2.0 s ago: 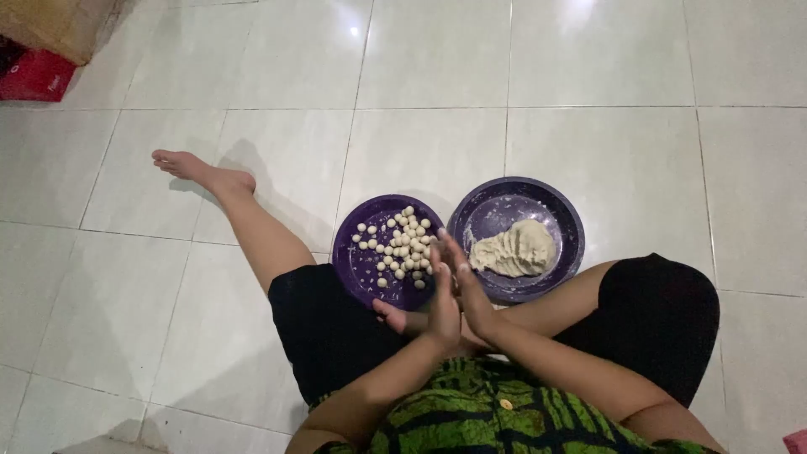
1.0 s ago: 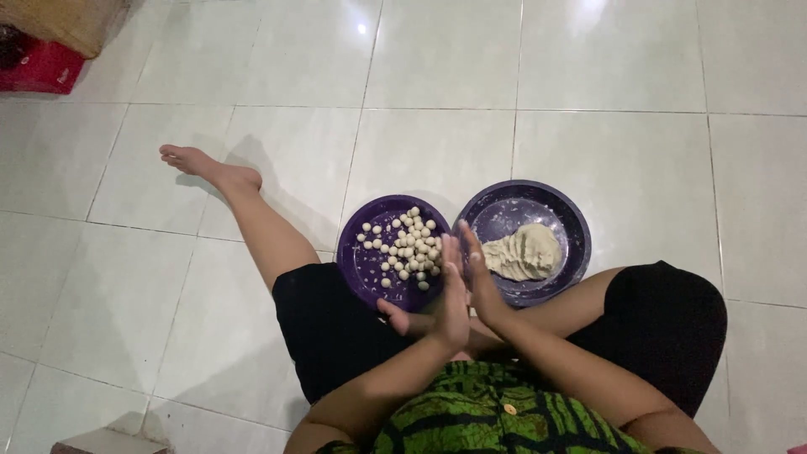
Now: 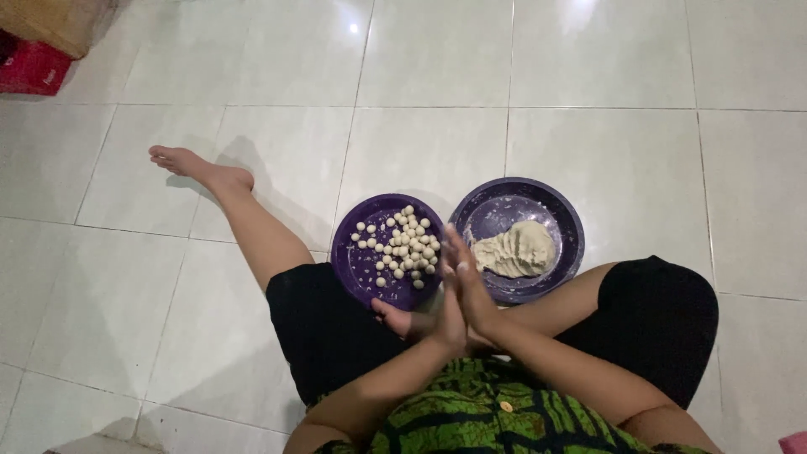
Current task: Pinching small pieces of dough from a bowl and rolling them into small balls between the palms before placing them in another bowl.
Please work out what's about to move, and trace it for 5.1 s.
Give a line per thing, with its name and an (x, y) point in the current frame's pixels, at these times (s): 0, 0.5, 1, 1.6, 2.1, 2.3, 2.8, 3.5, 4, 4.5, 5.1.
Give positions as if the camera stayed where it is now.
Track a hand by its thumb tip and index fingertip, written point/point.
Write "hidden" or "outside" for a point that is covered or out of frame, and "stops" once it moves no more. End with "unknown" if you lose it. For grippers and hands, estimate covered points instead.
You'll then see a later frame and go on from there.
small dough piece: hidden hidden hidden hidden (513, 257) (518, 251) (487, 227) (431, 255) (439, 255) (458, 292) hidden
left hand: (444, 262)/(449, 246) (437, 256)/(426, 245) (420, 254)/(408, 245) (511, 266)/(518, 262) (513, 266)/(518, 255) (522, 260)/(520, 254) (490, 240)/(483, 227) (436, 261)/(391, 236) (419, 248)/(422, 251) (442, 255)/(441, 239) (469, 265)/(459, 245)
right hand: (472, 254)/(463, 225) (463, 254)/(451, 242) (473, 247)/(465, 221) (537, 262)/(533, 257) (530, 258)/(532, 252) (530, 255)/(535, 253) (492, 235)/(491, 225) (443, 277)/(436, 246) (443, 262)/(443, 245) (461, 245)/(455, 216) (487, 236)/(475, 205)

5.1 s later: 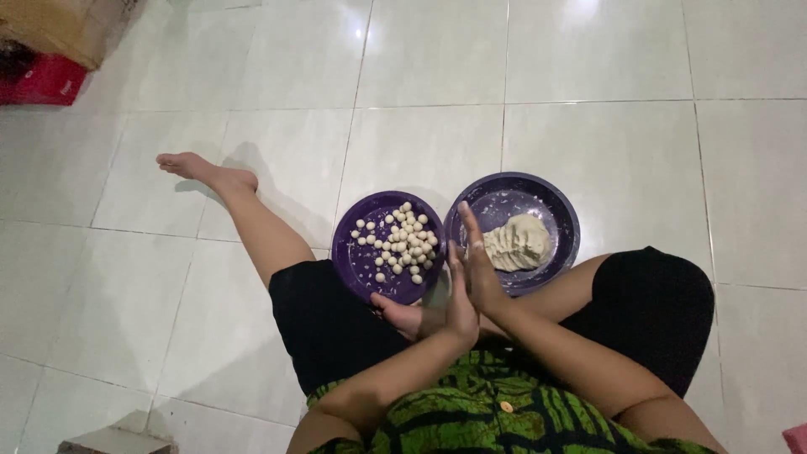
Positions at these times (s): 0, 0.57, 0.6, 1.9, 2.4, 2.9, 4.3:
left hand: (459, 260)/(450, 240) (450, 247)/(442, 228) (448, 246)/(442, 227) (443, 250)/(428, 225) (443, 255)/(432, 229) (420, 242)/(418, 218) (429, 247)/(434, 228)
right hand: (477, 231)/(465, 200) (450, 259)/(436, 217) (444, 267)/(430, 222) unknown

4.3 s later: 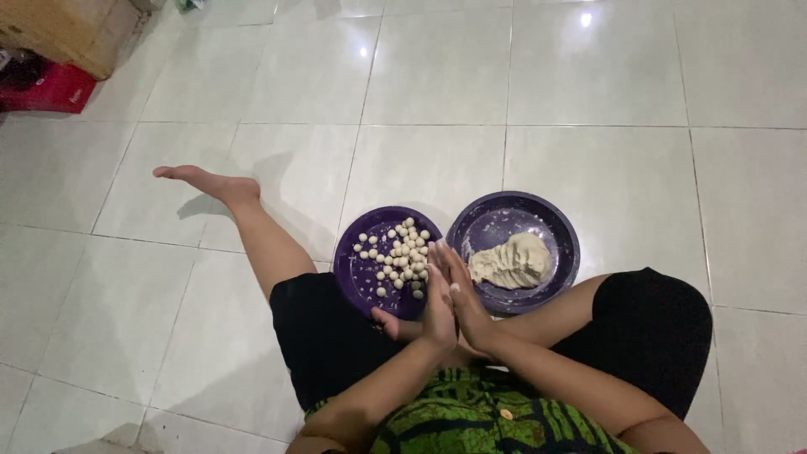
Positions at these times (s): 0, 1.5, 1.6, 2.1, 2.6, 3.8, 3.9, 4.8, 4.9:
left hand: (434, 256)/(439, 238) (463, 266)/(441, 234) (460, 267)/(441, 234) (432, 259)/(428, 234) (448, 272)/(443, 243) (437, 265)/(445, 245) (438, 263)/(443, 238) (442, 265)/(440, 232) (456, 265)/(452, 237)
right hand: (466, 276)/(454, 237) (472, 254)/(459, 217) (480, 260)/(467, 222) (472, 267)/(459, 231) (455, 281)/(441, 239) (458, 279)/(446, 232) (459, 270)/(452, 229) (475, 251)/(464, 219) (469, 256)/(458, 218)

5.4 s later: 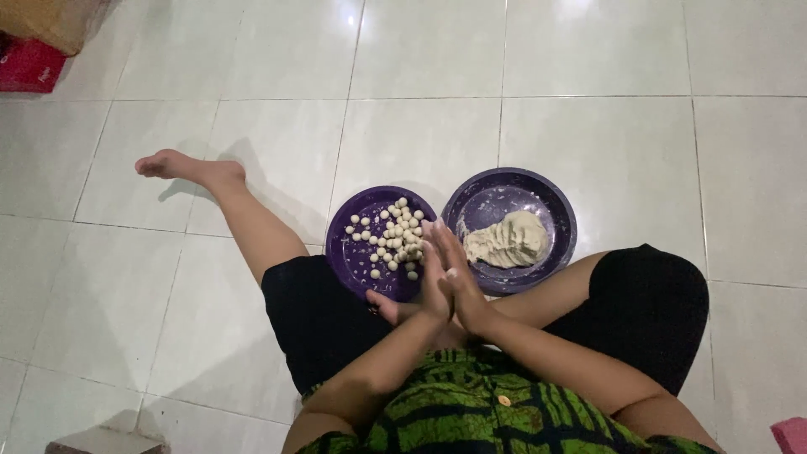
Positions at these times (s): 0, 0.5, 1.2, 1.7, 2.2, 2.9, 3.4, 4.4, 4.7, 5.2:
small dough piece: hidden hidden hidden hidden hidden (464, 224) (446, 240) (437, 263) (444, 255) hidden
left hand: (434, 238)/(432, 218) (408, 249)/(422, 247) (489, 253)/(488, 226) (481, 247)/(488, 240) (482, 247)/(488, 243) (461, 228)/(457, 221) (448, 248)/(442, 238) (428, 217)/(447, 207) (434, 227)/(438, 210) (453, 213)/(466, 207)
right hand: (467, 235)/(458, 206) (433, 243)/(422, 248) (510, 241)/(509, 227) (502, 241)/(503, 239) (504, 241)/(504, 241) (474, 237)/(465, 226) (454, 249)/(460, 237) (433, 268)/(438, 255) (445, 249)/(444, 249) (460, 225)/(450, 204)

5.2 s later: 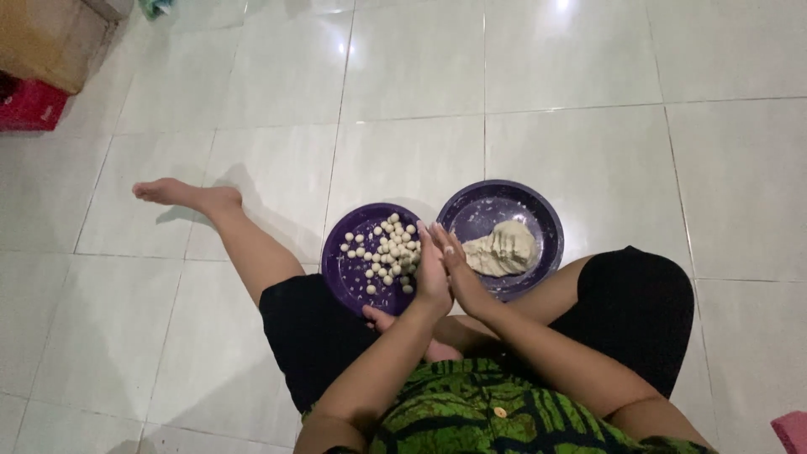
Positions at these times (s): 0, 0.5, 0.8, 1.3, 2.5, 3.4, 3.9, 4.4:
left hand: (437, 229)/(451, 222) (451, 231)/(465, 243) (451, 245)/(465, 249) (408, 249)/(411, 231) (420, 254)/(415, 232) (437, 263)/(454, 247) (425, 248)/(445, 233) (422, 246)/(423, 224)
right hand: (445, 240)/(434, 219) (447, 245)/(441, 217) (446, 244)/(443, 214) (458, 238)/(448, 211) (465, 237)/(455, 207) (457, 244)/(447, 212) (467, 240)/(457, 211) (463, 241)/(456, 209)

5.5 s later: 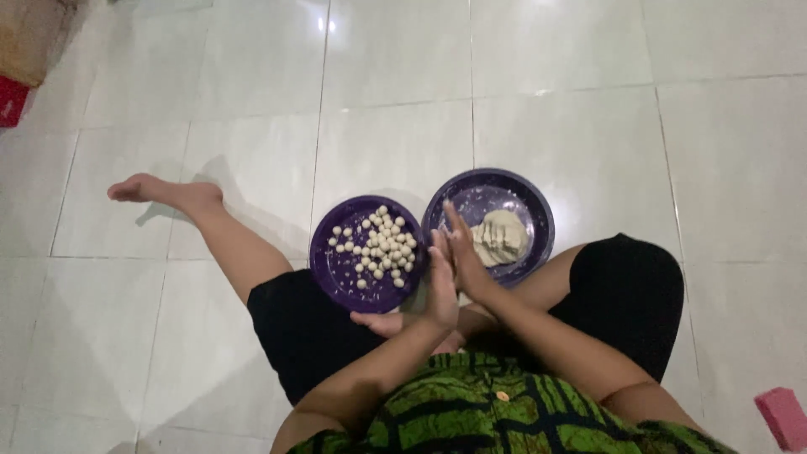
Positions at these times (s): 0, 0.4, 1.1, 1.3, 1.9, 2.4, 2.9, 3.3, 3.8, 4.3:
small dough piece: (463, 299) (461, 299) (459, 300) (458, 300) hidden hidden hidden hidden (446, 299) hidden
left hand: (427, 246)/(433, 226) (429, 254)/(421, 233) (425, 250)/(421, 228) (413, 249)/(410, 226) (412, 244)/(410, 222) (417, 249)/(425, 227) (409, 252)/(428, 232) (424, 251)/(418, 226) (416, 249)/(409, 220) (432, 255)/(421, 229)
right hand: (453, 233)/(444, 195) (450, 240)/(442, 200) (459, 238)/(444, 203) (455, 233)/(440, 200) (457, 241)/(445, 208) (450, 230)/(438, 199) (452, 223)/(442, 196) (452, 229)/(439, 203) (441, 244)/(426, 214) unknown

